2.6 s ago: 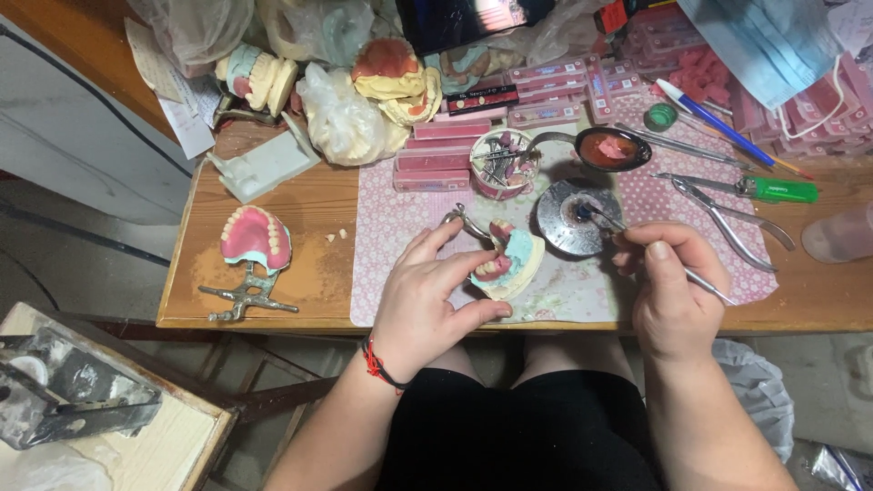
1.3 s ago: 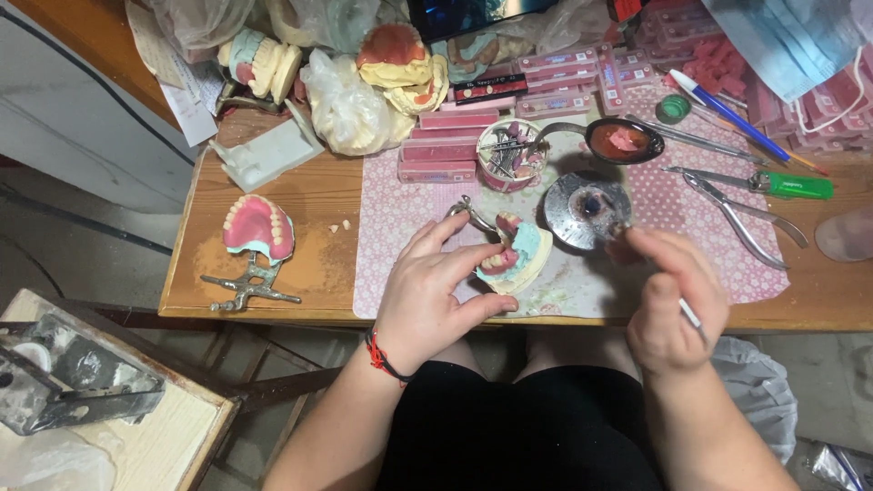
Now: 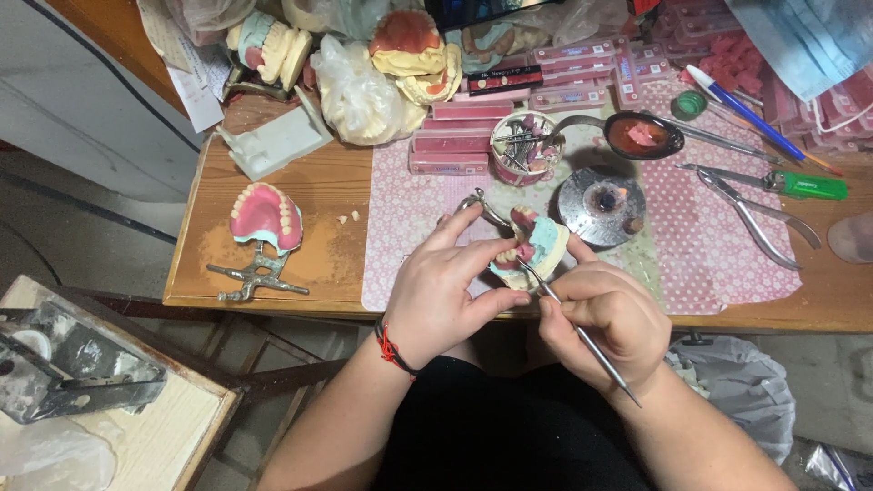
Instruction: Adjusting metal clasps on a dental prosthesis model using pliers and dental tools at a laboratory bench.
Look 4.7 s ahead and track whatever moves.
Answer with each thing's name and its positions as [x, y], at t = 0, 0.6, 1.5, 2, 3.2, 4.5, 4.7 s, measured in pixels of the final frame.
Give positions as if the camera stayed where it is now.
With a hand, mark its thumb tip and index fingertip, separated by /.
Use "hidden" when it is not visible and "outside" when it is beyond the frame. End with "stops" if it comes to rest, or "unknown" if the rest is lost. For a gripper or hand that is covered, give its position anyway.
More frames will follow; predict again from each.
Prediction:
metal wax carving tool: [580, 333] [573, 330] [584, 337] [571, 338] [590, 290] [768, 134] [791, 141]
left hand: [525, 297]/[512, 246] [525, 292]/[513, 243] [526, 294]/[513, 245] [527, 294]/[514, 244] [522, 295]/[511, 248] [509, 306]/[509, 263] [519, 316]/[509, 261]
right hand: [543, 301]/[571, 321] [538, 296]/[556, 313] [540, 308]/[559, 317] [537, 299]/[551, 314] [533, 253]/[562, 290] [700, 122]/[746, 134] [749, 118]/[768, 130]

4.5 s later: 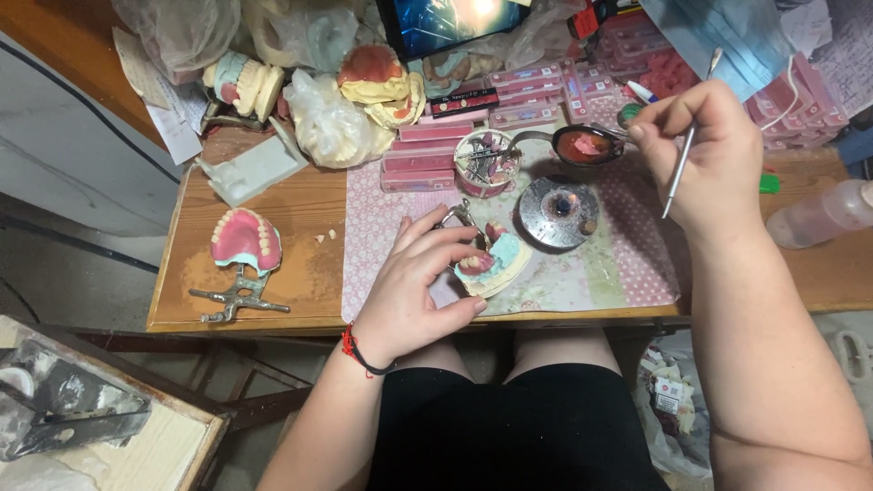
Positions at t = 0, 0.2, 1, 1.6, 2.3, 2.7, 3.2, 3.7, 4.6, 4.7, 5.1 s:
metal wax carving tool: [690, 134] [708, 139] [701, 216] [661, 232] [634, 227] stops
lower dental model on metal articulator frame: [488, 256] [488, 257] [473, 252] [470, 258] stops
left hand: [482, 303]/[479, 264] [492, 313]/[478, 263] [476, 294]/[460, 256] [466, 291]/[458, 267] [464, 295]/[451, 226] [333, 275]/[334, 252] [371, 273]/[367, 282] [354, 281]/[360, 283] [387, 284]/[374, 280] [389, 280]/[374, 286] [378, 268]/[368, 285]
right hand: [637, 127]/[674, 135] [675, 121]/[690, 130] [703, 182]/[710, 187] [634, 232]/[632, 222] [666, 219]/[669, 222] [576, 285]/[585, 278] [617, 256]/[598, 259] [604, 255]/[590, 266] stops

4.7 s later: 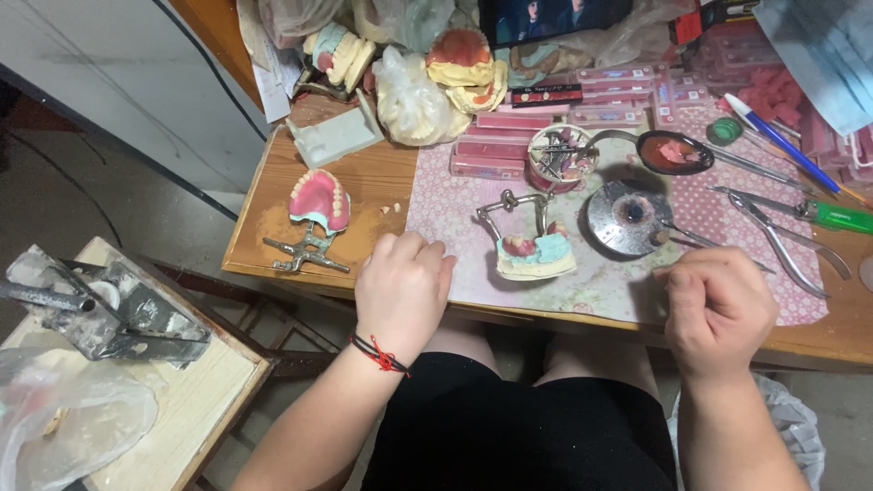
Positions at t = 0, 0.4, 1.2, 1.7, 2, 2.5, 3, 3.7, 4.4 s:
small wire clasp: hidden hidden [556, 323] [555, 332] [529, 291] [539, 248] [536, 247] [533, 246] [541, 257]
left hand: [450, 259]/[435, 262] [442, 245]/[430, 260] [548, 322]/[556, 310] [551, 333]/[548, 325] [522, 294]/[522, 289] [527, 250]/[532, 245] [521, 248]/[531, 244] [525, 270]/[521, 245] [526, 270]/[538, 254]
right hand: [681, 265]/[665, 283] [682, 266]/[664, 279] [559, 326]/[566, 328] [556, 336]/[567, 339] [580, 311]/[583, 296] [574, 251]/[573, 221] [543, 250]/[538, 232] [539, 250]/[541, 239] [547, 269]/[547, 261]

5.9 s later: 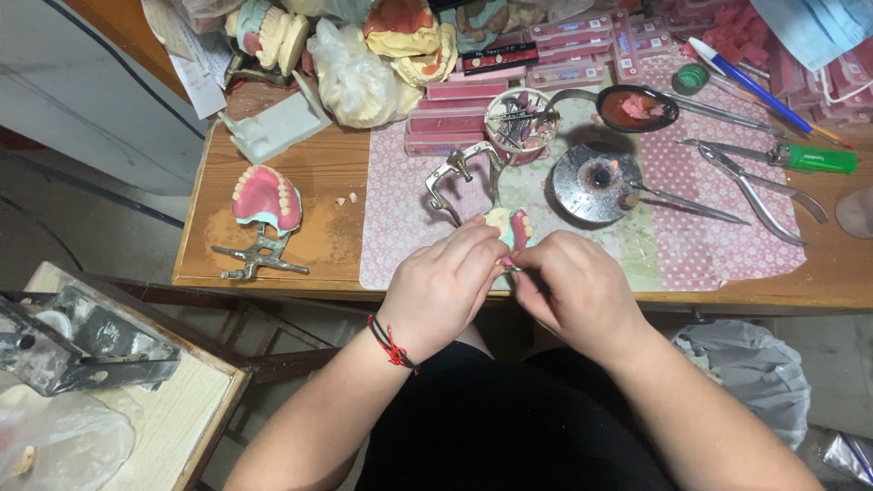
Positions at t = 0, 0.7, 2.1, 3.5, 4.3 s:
steel pliers: [754, 187] [754, 187] [754, 187] outside [584, 338]
small wire clasp: [511, 267] [513, 268] [539, 289] [543, 294] [561, 322]
left hand: [502, 264]/[504, 249] [503, 265]/[505, 247] [533, 292]/[533, 284] [529, 296]/[527, 294] [545, 327]/[547, 317]
right hand: [515, 269]/[518, 259] [513, 271]/[516, 257] [552, 294]/[541, 288] outside/[853, 273] [600, 389]/[540, 365]

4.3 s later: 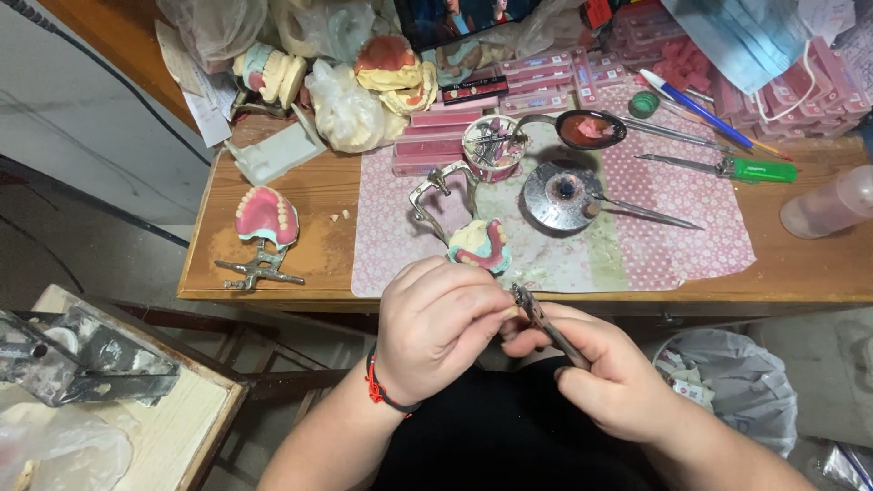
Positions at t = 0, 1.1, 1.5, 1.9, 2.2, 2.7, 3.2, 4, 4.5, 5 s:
steel pliers: [550, 329] [551, 331] [553, 337] [555, 343] [555, 343] [557, 346] [575, 332] [571, 338] stops
small wire clasp: [518, 304] [513, 307] [511, 316] [513, 322] [513, 324] [518, 326] [542, 307] hidden hidden hidden
left hand: [504, 308]/[507, 301] [509, 318]/[511, 318] [517, 328]/[515, 331] [520, 330]/[513, 334] [520, 329]/[511, 335] [516, 334]/[518, 338] [551, 346]/[547, 319] [568, 339]/[516, 343] [565, 344]/[501, 349] [570, 348]/[499, 342]
right hand: [567, 375]/[512, 354] [572, 346]/[543, 358] [580, 342]/[547, 357] [583, 342]/[552, 359] [585, 344]/[552, 359] [582, 338]/[556, 357] [582, 343]/[564, 361] [581, 333]/[566, 357] [581, 334]/[576, 353] [602, 330]/[591, 350]

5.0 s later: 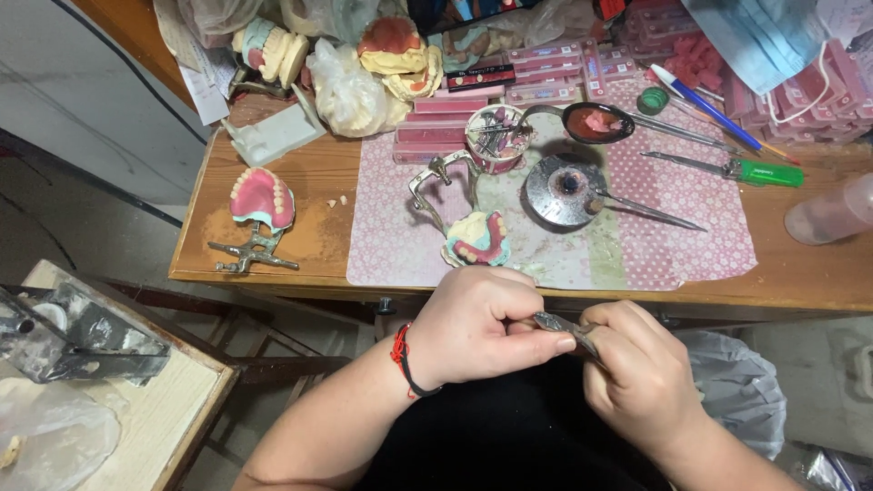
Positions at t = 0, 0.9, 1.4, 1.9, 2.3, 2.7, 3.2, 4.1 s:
steel pliers: [574, 337] [583, 316] [582, 310] [727, 227] [734, 195] [717, 180] stops
small wire clasp: hidden hidden [551, 285] [536, 273] [512, 263] [480, 257] [481, 267] [488, 260]
left hand: [570, 343]/[498, 334] [572, 339]/[531, 312] [542, 284]/[537, 287] [527, 280]/[522, 281] [499, 266]/[499, 264] [468, 257]/[472, 253] [469, 272]/[475, 268] [477, 265]/[479, 263]
right hand: [602, 326]/[590, 346] [591, 325]/[572, 333] [587, 334]/[559, 338] [708, 270]/[696, 235] [720, 208]/[747, 203] [713, 198]/[735, 201] [514, 272]/[517, 244] [498, 259]/[490, 242]

